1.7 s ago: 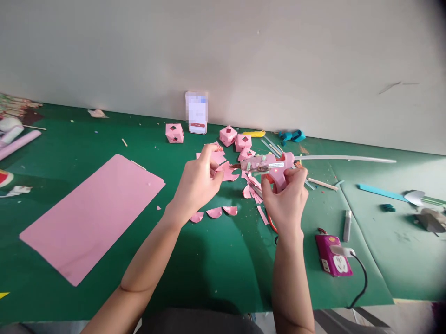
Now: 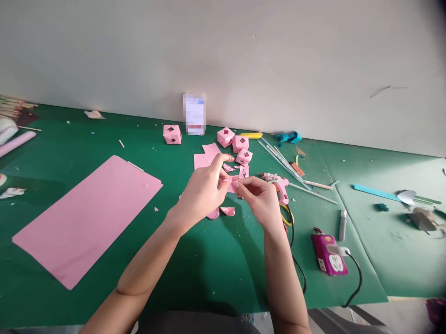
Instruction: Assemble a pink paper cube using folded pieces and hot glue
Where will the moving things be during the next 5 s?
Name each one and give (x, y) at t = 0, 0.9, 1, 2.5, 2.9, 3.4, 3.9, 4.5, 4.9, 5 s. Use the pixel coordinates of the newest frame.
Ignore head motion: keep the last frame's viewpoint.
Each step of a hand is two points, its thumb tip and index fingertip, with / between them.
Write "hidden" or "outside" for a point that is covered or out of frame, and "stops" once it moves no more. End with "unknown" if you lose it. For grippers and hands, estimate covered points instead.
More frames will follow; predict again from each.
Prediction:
pink hot glue gun: (279, 185) (279, 185) (279, 185) (279, 185) (279, 185) (279, 185) (279, 185) (294, 167) (272, 166) (268, 166)
folded pink paper petal: (233, 184) (234, 179) (231, 178) (236, 180) (233, 183) (233, 180) (229, 175) (221, 169) stops
left hand: (227, 178)/(234, 163) (228, 175)/(230, 164) (225, 174)/(229, 165) (232, 176)/(237, 169) (233, 178)/(238, 171) (231, 174)/(234, 164) (228, 173)/(229, 165) (219, 167)/(221, 161) (217, 165)/(218, 158) (217, 165)/(217, 158)
right hand: (232, 182)/(232, 186) (233, 180)/(231, 186) (235, 181)/(232, 186) (232, 182)/(233, 191) (237, 179)/(235, 177) (237, 177)/(234, 183) (282, 185)/(288, 191) (282, 175)/(297, 176) (261, 178)/(280, 179) (259, 179)/(278, 179)

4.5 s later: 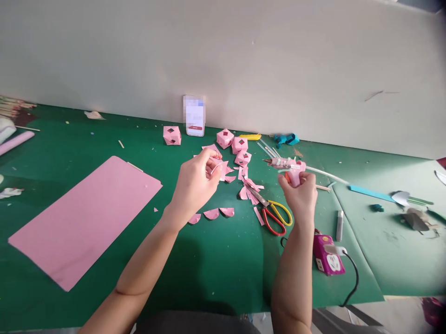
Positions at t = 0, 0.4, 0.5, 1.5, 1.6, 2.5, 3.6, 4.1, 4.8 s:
pink hot glue gun: (292, 168) (271, 167) (268, 167) (272, 167) (273, 167) (268, 168) (274, 180) stops
folded pink paper petal: (221, 170) (219, 170) (218, 170) (218, 169) (218, 169) (219, 170) (223, 173) (236, 183) (236, 187)
left hand: (219, 167)/(221, 162) (217, 166)/(218, 159) (217, 166)/(217, 158) (214, 167)/(216, 158) (214, 167)/(216, 158) (217, 167)/(218, 158) (220, 168)/(221, 159) (234, 176)/(235, 166) (234, 181)/(237, 170)
right hand: (280, 176)/(295, 177) (260, 179)/(278, 179) (258, 179)/(276, 179) (264, 179)/(279, 178) (264, 179)/(281, 180) (258, 181)/(275, 180) (269, 179)/(278, 180) (241, 184)/(238, 187) (235, 186)/(236, 191)

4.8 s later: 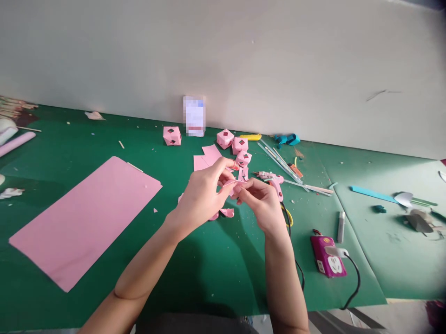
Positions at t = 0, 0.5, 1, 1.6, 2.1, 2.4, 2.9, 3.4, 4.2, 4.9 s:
folded pink paper petal: (236, 188) (243, 180) (239, 183) (262, 175) (240, 181) (257, 181) (235, 192) (229, 194) stops
cone-shaped pink paper piece: (180, 199) (180, 199) (180, 199) (180, 199) (180, 199) (180, 199) (180, 199) (182, 201) (175, 191) (194, 199)
left hand: (233, 182)/(237, 172) (237, 183)/(237, 164) (232, 180)/(231, 161) (182, 197)/(181, 187) (173, 203)/(174, 196) (173, 202)/(173, 196) (176, 203)/(176, 194) (185, 207)/(182, 192) (169, 190)/(179, 187) (200, 182)/(192, 168)
right hand: (234, 188)/(235, 193) (243, 180)/(245, 190) (243, 182)/(243, 189) (263, 177)/(263, 185) (242, 180)/(242, 173) (260, 183)/(252, 175) (238, 192)/(234, 190) (237, 197)/(236, 192) (227, 219)/(226, 209) (232, 207)/(235, 213)

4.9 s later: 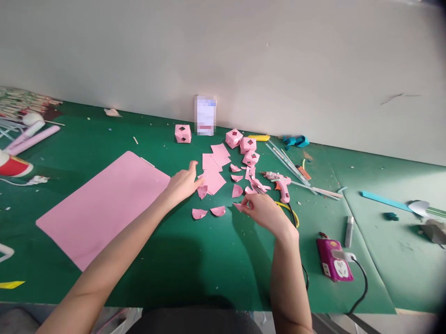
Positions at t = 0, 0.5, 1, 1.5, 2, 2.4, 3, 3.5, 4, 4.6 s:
folded pink paper petal: (238, 206) (252, 204) (259, 177) (250, 171) (238, 170) (243, 178) (243, 178) (239, 176) (235, 172) (210, 170)
small pink paper square: (210, 161) (210, 160) (199, 166) (193, 164) stops
left hand: (210, 178)/(202, 165) (228, 167)/(237, 162) (209, 174)/(215, 169) (250, 174)/(243, 160) (239, 170)/(235, 160) (239, 174)/(239, 164) (243, 172)/(237, 161) (236, 174)/(234, 162) (229, 170)/(230, 159) (211, 167)/(212, 155)
right hand: (240, 205)/(243, 210) (251, 201)/(256, 209) (261, 182)/(260, 185) (253, 184)/(243, 183) (250, 180)/(250, 177) (252, 174)/(244, 179) (247, 173)/(245, 180) unknown

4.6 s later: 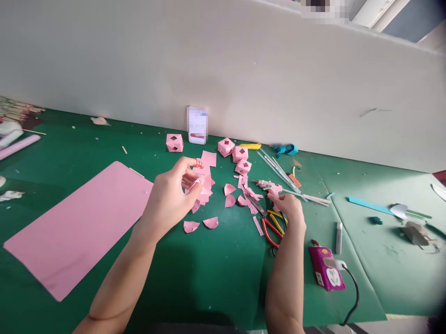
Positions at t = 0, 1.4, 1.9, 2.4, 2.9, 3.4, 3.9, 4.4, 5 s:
pink hot glue gun: (274, 190) (256, 179) (256, 179) (262, 178) (258, 179) (258, 179) (263, 178) (260, 179) (258, 180)
folded pink paper petal: (200, 184) (203, 178) (203, 178) (203, 178) (204, 179) (207, 181) (209, 183) (208, 182) (206, 180)
right hand: (269, 195)/(276, 206) (245, 189)/(259, 196) (246, 189)/(258, 196) (251, 188)/(263, 195) (247, 190)/(262, 200) (246, 189)/(262, 200) (250, 189)/(265, 200) (247, 190)/(263, 200) (247, 191)/(262, 201)

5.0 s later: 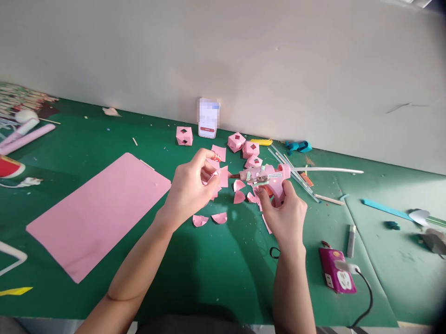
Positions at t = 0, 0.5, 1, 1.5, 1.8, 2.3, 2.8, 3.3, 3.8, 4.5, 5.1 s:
pink hot glue gun: (273, 177) (273, 177) (276, 177) (278, 177) (278, 178) (289, 180) (291, 192) (293, 195) stops
folded pink paper petal: (220, 175) (222, 177) (225, 180) (226, 181) (225, 180) (223, 176) (230, 182) (239, 195) stops
left hand: (216, 175)/(218, 163) (217, 175)/(220, 164) (220, 177)/(223, 167) (221, 178)/(224, 167) (219, 178)/(222, 166) (218, 174)/(219, 163) (226, 179)/(224, 166) (237, 189)/(234, 175) (234, 188)/(235, 175) (236, 191)/(238, 178) (236, 192)/(238, 181)
right hand: (261, 189)/(277, 199) (261, 189)/(279, 201) (262, 188)/(281, 200) (264, 189)/(282, 201) (265, 190)/(282, 201) (280, 189)/(290, 195) (289, 191)/(298, 197) (249, 193)/(241, 193) (246, 193)/(243, 194) (241, 192)/(240, 199) (241, 192)/(243, 202)

